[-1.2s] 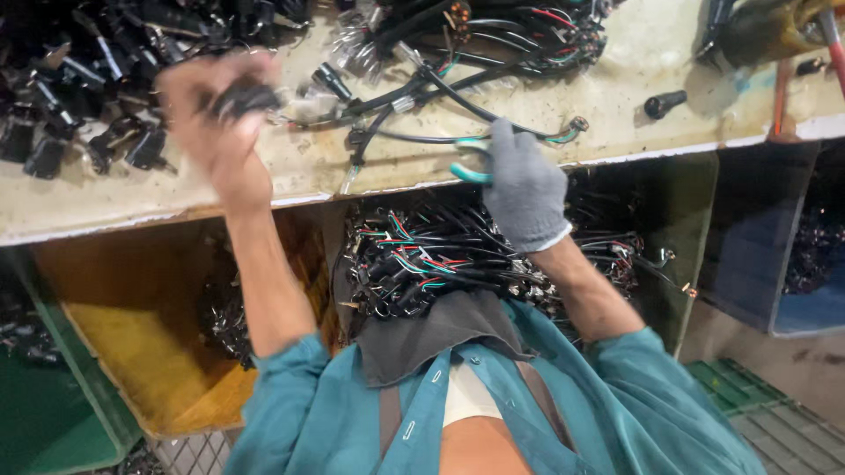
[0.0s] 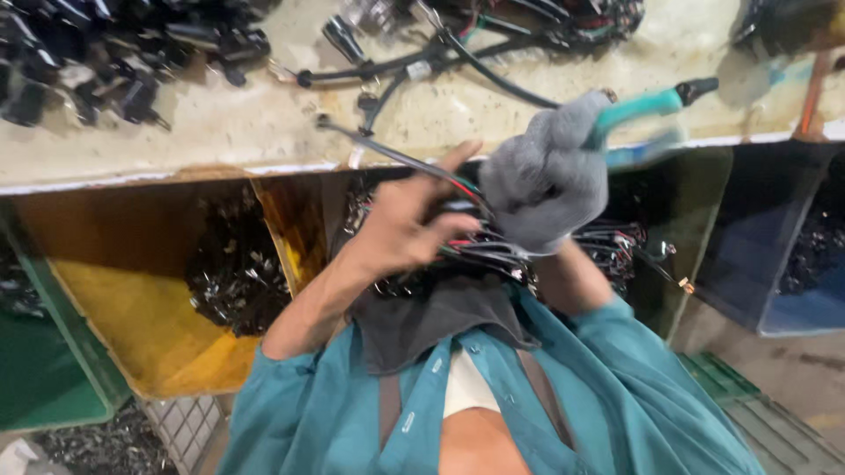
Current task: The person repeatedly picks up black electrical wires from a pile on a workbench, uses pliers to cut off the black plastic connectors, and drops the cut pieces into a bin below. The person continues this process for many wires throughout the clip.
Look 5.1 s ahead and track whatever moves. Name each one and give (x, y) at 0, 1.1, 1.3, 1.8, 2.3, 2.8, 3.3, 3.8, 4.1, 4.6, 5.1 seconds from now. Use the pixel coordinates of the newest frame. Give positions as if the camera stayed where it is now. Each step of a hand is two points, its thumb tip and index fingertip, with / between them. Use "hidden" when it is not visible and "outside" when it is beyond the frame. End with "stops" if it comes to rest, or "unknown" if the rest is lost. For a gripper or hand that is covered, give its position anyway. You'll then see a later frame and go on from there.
teal-handled pliers: (634, 129) (514, 144) (532, 159) (494, 155) (510, 170) (662, 96) (515, 117) (500, 128) (519, 127) (476, 242) (642, 208)
black cable with colored leads: (403, 158) (467, 248) (467, 248) (467, 248) hidden hidden hidden hidden hidden hidden hidden
black cable with colored leads: (491, 75) (447, 100) (433, 115) (406, 99) (439, 74) (470, 171) (500, 267) stops
black cable with colored leads: (383, 66) (383, 66) (383, 66) (383, 66) (383, 66) (383, 66) (409, 101) (439, 79) (440, 82) (382, 128) (385, 156)
black plastic connector: (446, 206) (413, 224) (413, 224) (413, 224) (413, 224) (413, 224) (413, 224) (413, 224) hidden hidden hidden
black plastic connector: hidden (385, 90) (381, 139) (387, 123) (427, 185) (416, 246) (407, 293) stops
black plastic connector: hidden hidden hidden hidden hidden hidden hidden outside (434, 156) (438, 179) (441, 202)
left hand: (469, 225)/(479, 162) (367, 117)/(388, 68) (380, 142)/(403, 100) (407, 125)/(410, 105) (452, 184)/(451, 155) (449, 256)/(498, 227) (404, 163)/(407, 134) outside (431, 161)/(449, 144) (457, 186)/(459, 169) (463, 209)/(467, 183)
right hand: (508, 136)/(521, 111) (535, 138)/(532, 123) (529, 146)/(512, 127) (503, 144)/(499, 128) (470, 178)/(471, 160) (589, 36)/(585, 40) (510, 100)/(508, 72) (509, 133)/(516, 118) (509, 126)/(511, 109) (472, 205)/(473, 194) (513, 175)/(525, 161)

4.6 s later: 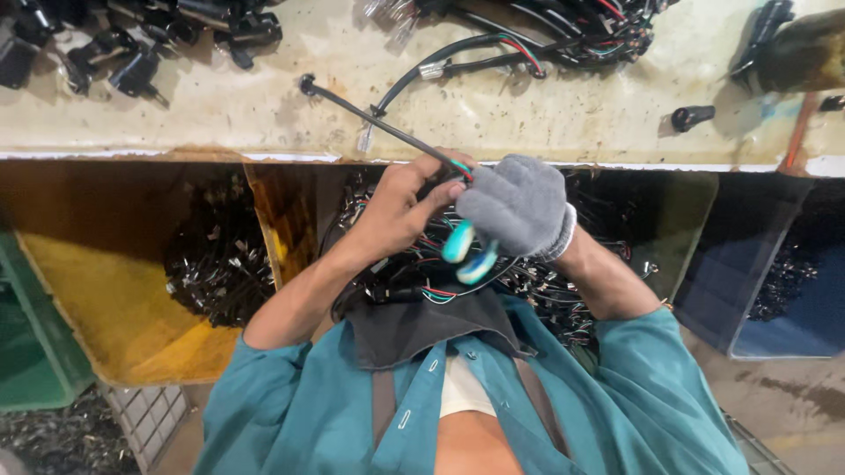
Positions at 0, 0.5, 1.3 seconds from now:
teal-handled pliers: (473, 248) (641, 226) (489, 111)
black cable with colored leads: (385, 127) (388, 155) (466, 249)
black plastic connector: (438, 182) (441, 206) (401, 249)
left hand: (458, 191)/(460, 174) (462, 214)/(468, 188) outside
right hand: (471, 211)/(473, 200) (517, 184)/(529, 171) (501, 104)/(515, 87)

